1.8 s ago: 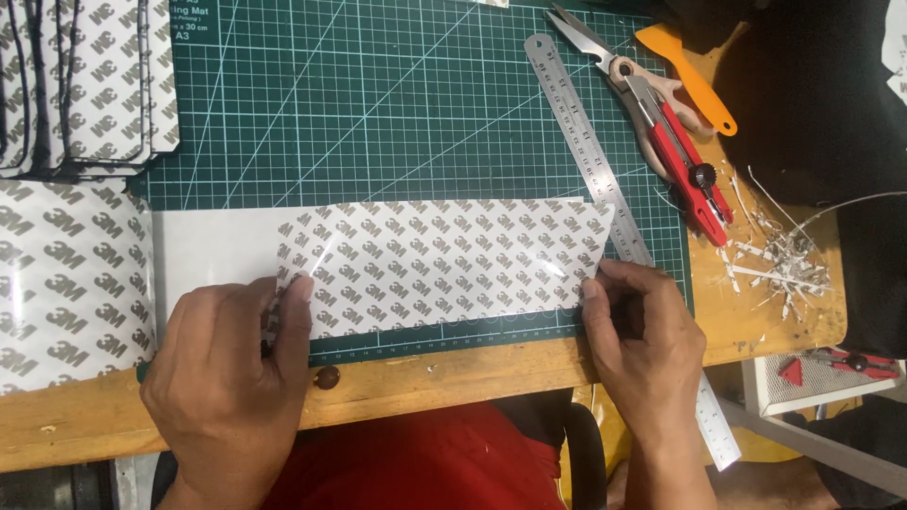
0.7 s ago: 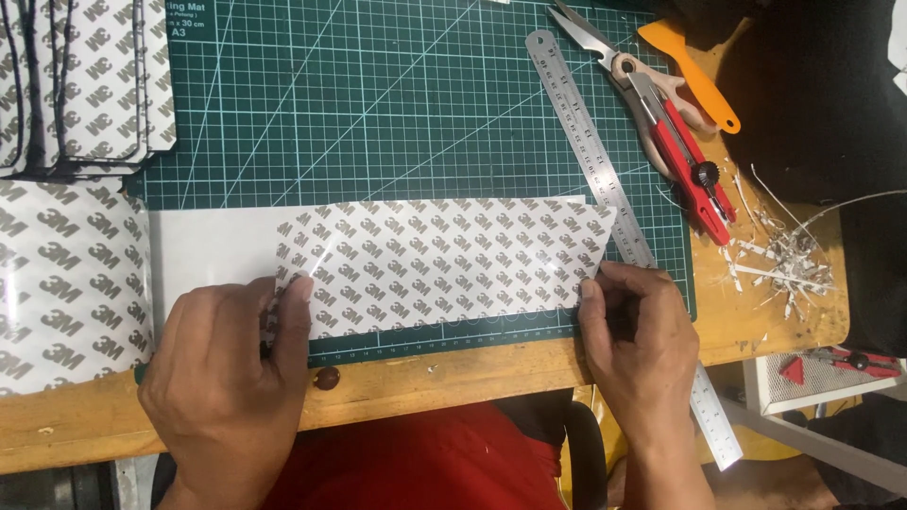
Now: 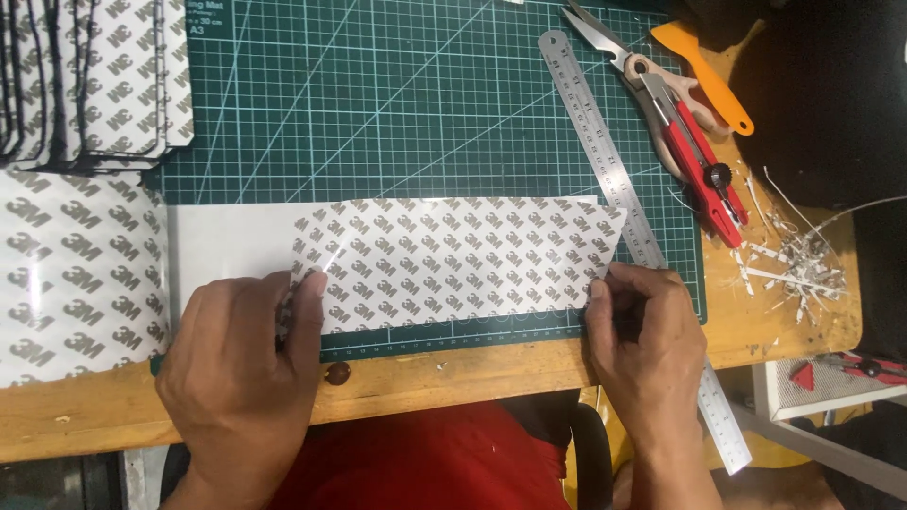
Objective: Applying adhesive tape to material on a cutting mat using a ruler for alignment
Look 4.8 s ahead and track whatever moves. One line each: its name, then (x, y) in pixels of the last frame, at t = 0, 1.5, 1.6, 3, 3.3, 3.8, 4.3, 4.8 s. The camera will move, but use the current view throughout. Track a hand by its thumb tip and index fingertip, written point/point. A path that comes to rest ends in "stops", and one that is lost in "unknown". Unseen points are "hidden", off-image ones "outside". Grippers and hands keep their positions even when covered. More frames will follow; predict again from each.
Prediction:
right hand: (596, 291)/(624, 272) (600, 287)/(625, 273) (600, 288)/(624, 273) (601, 287)/(625, 273) (601, 288)/(624, 275) (601, 289)/(626, 271) (597, 295)/(603, 282) (592, 298)/(590, 289)

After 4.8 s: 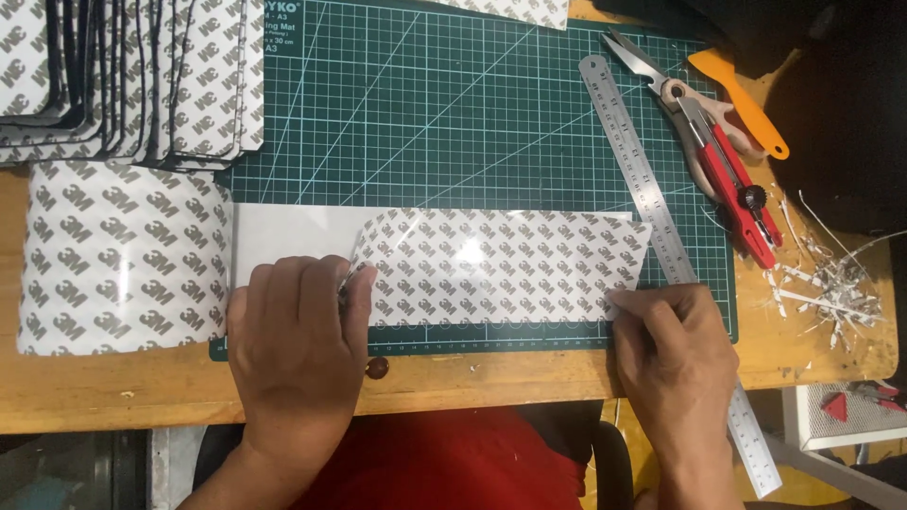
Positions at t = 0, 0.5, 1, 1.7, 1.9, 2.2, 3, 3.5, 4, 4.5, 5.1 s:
left hand: (370, 269)/(341, 276) (371, 271)/(343, 277) (371, 271)/(343, 278) (372, 271)/(344, 283) (372, 271)/(344, 282) (373, 271)/(345, 281) (368, 269)/(339, 274) (368, 270)/(333, 250) (358, 272)/(358, 248) (376, 278)/(349, 275) (478, 351)/(453, 244)
right hand: (623, 312)/(621, 302) (625, 314)/(617, 299) (622, 310)/(617, 296) (644, 308)/(618, 292) (637, 305)/(619, 293) (623, 300)/(608, 251) (582, 305)/(589, 249) (580, 304)/(586, 256) (586, 302)/(589, 255) (598, 287)/(605, 261) (487, 330)/(485, 249)

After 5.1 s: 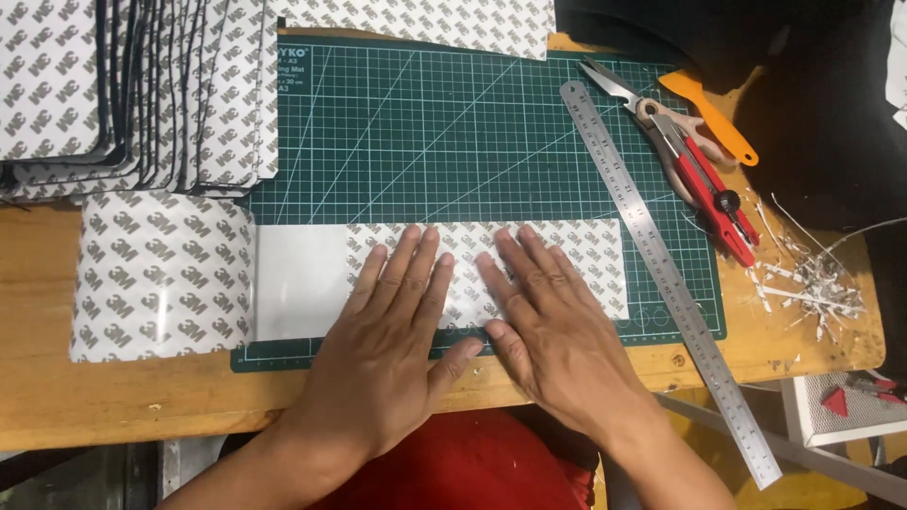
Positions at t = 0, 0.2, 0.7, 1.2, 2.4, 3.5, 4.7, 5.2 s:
rectangular 3M-patterned sheet: (485, 273) (485, 273) (485, 273) (485, 273) (485, 273) (485, 273) (485, 224) (443, 185)
roll of 3M adhesive tape: (164, 276) (164, 276) (164, 276) (164, 276) (164, 276) (164, 276) (211, 352) (231, 363)
left hand: (480, 349)/(452, 252) (481, 349)/(451, 252) (485, 353)/(449, 248) (473, 339)/(414, 237) (393, 389)/(387, 331) (199, 373)/(80, 215) (266, 441)/(124, 248) (274, 454)/(162, 277)
right hand: (487, 330)/(482, 256) (519, 319)/(522, 244) (550, 301)/(565, 233) (556, 298)/(563, 236) (563, 300)/(567, 241) (568, 302)/(585, 256) (414, 429)/(418, 382) (254, 499)/(279, 454)

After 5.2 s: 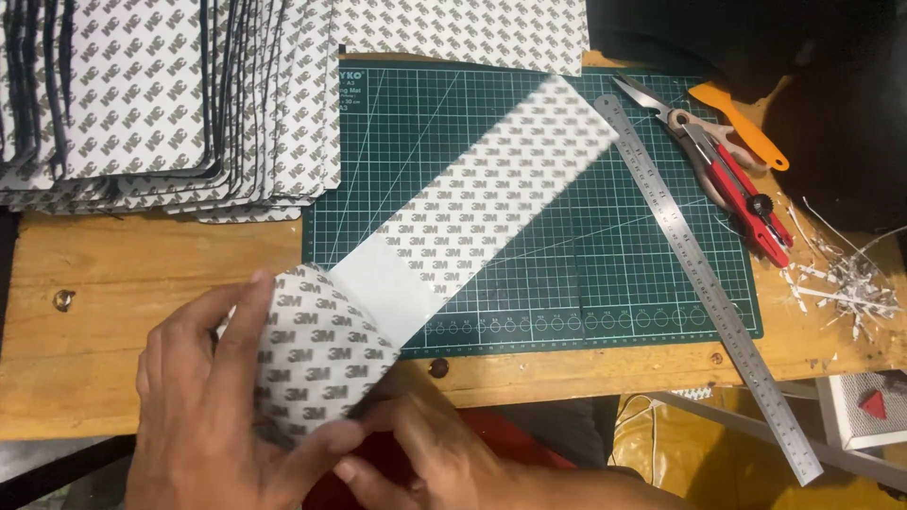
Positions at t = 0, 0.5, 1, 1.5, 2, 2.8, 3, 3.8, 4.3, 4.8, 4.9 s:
rectangular 3M-patterned sheet: (499, 191) (508, 204) (506, 234) (475, 256) (446, 271) (415, 258) stops
roll of 3M adhesive tape: (315, 351) (363, 398) (514, 464) (671, 439) (700, 305) (683, 234) stops
steel ruler: (699, 275) (699, 275) (699, 275) (699, 275) (699, 275) (699, 275) (699, 275) (699, 275) (713, 312) (738, 300) (738, 274)
left hand: (358, 432)/(262, 273) (355, 431)/(318, 290) (418, 328)/(459, 279) (483, 343)/(489, 289) (478, 343)/(461, 309) (453, 332)/(438, 280) (457, 328)/(438, 280) (508, 323)/(516, 265) (509, 324)/(510, 272) stops
right hand: (345, 470)/(363, 432) (381, 486)/(434, 490) outside/(623, 494) (792, 440)/(726, 373) (783, 255)/(725, 226) (743, 169)/(694, 167) (732, 156)/(684, 164) (784, 237)/(776, 199) (731, 387)/(758, 350) (765, 391)/(795, 338) (789, 388)/(821, 342)

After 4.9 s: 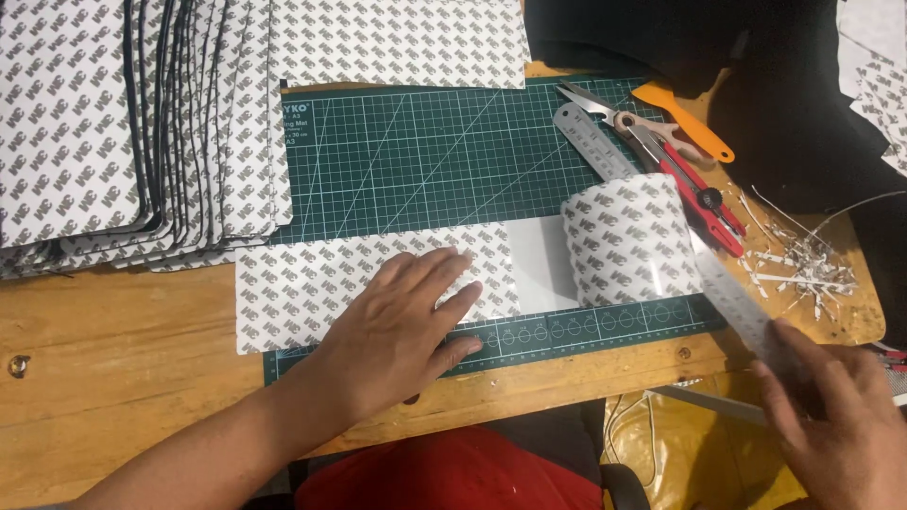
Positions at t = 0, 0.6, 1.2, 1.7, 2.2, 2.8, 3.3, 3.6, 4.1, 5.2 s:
steel ruler: (701, 265) (725, 225) (505, 304) (499, 311) (499, 313) (498, 311) (499, 310) (501, 310) (503, 310) (506, 305)
left hand: (475, 345)/(474, 290) (476, 344)/(477, 287) (472, 332)/(467, 288) (489, 339)/(481, 271) (495, 330)/(478, 288) (498, 331)/(492, 264) (509, 339)/(496, 264) (510, 339)/(497, 262) (515, 337)/(500, 261) (518, 332)/(506, 257)
right hand: (760, 373)/(784, 326) (737, 437)/(764, 359) (553, 455)/(569, 382) (507, 439)/(533, 375) (666, 295)/(731, 214) (657, 284)/(682, 223) stops

